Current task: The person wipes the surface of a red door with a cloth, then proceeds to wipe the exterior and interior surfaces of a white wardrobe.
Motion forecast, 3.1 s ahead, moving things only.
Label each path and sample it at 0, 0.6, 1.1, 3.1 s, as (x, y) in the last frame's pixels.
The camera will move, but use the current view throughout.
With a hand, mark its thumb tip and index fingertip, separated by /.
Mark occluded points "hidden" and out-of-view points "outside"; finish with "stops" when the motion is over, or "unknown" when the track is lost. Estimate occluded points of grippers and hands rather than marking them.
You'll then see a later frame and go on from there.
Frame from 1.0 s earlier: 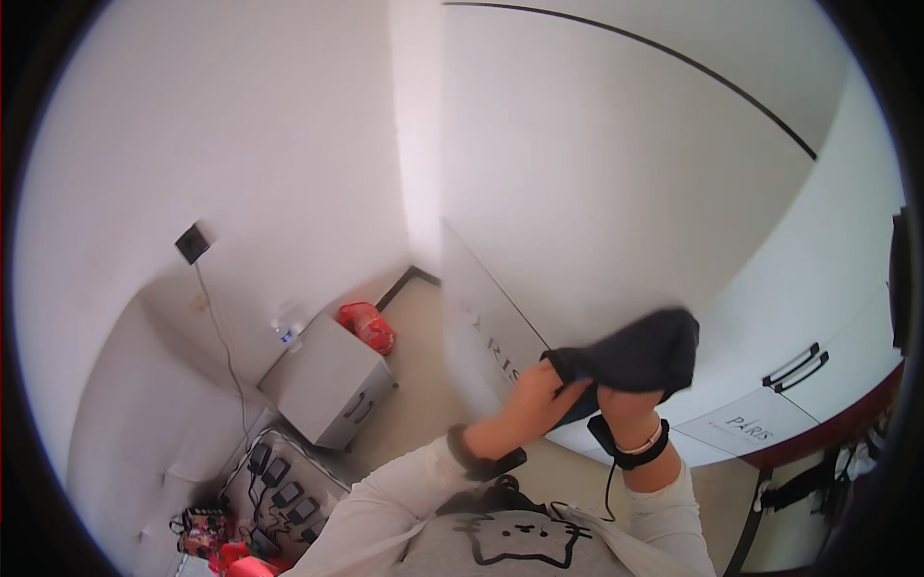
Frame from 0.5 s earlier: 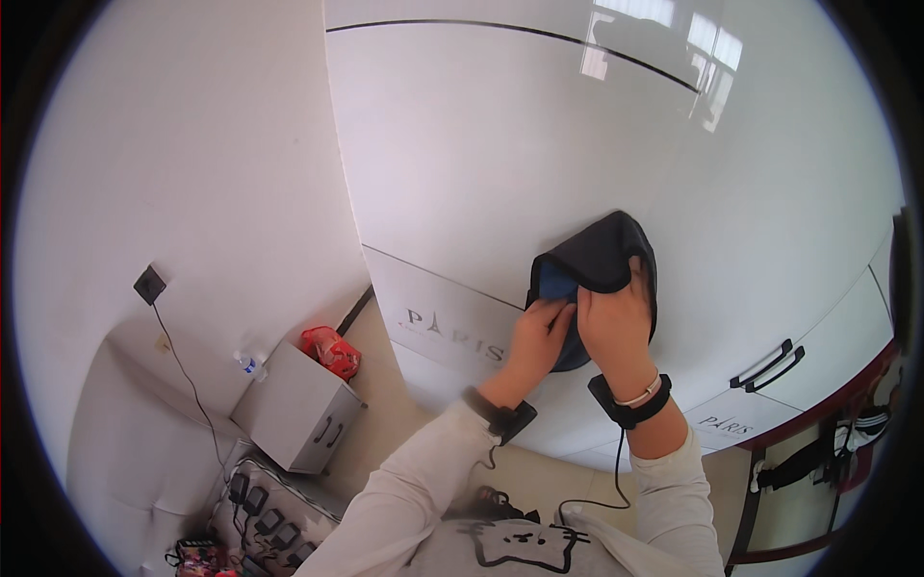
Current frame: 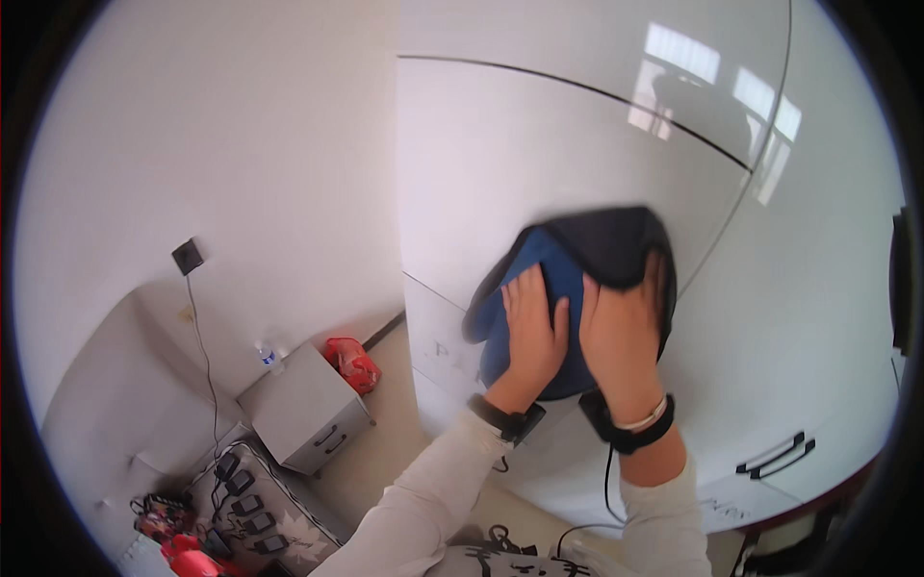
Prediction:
dark gray and blue cleaning cloth: (575, 288) (546, 315) (494, 280) (463, 226)
left hand: (560, 296)/(535, 258) (558, 322)/(553, 300) (508, 285)/(506, 276) (466, 262)/(479, 241)
right hand: (596, 273)/(614, 237) (536, 300)/(546, 273) (514, 260)/(520, 237) (445, 235)/(434, 220)

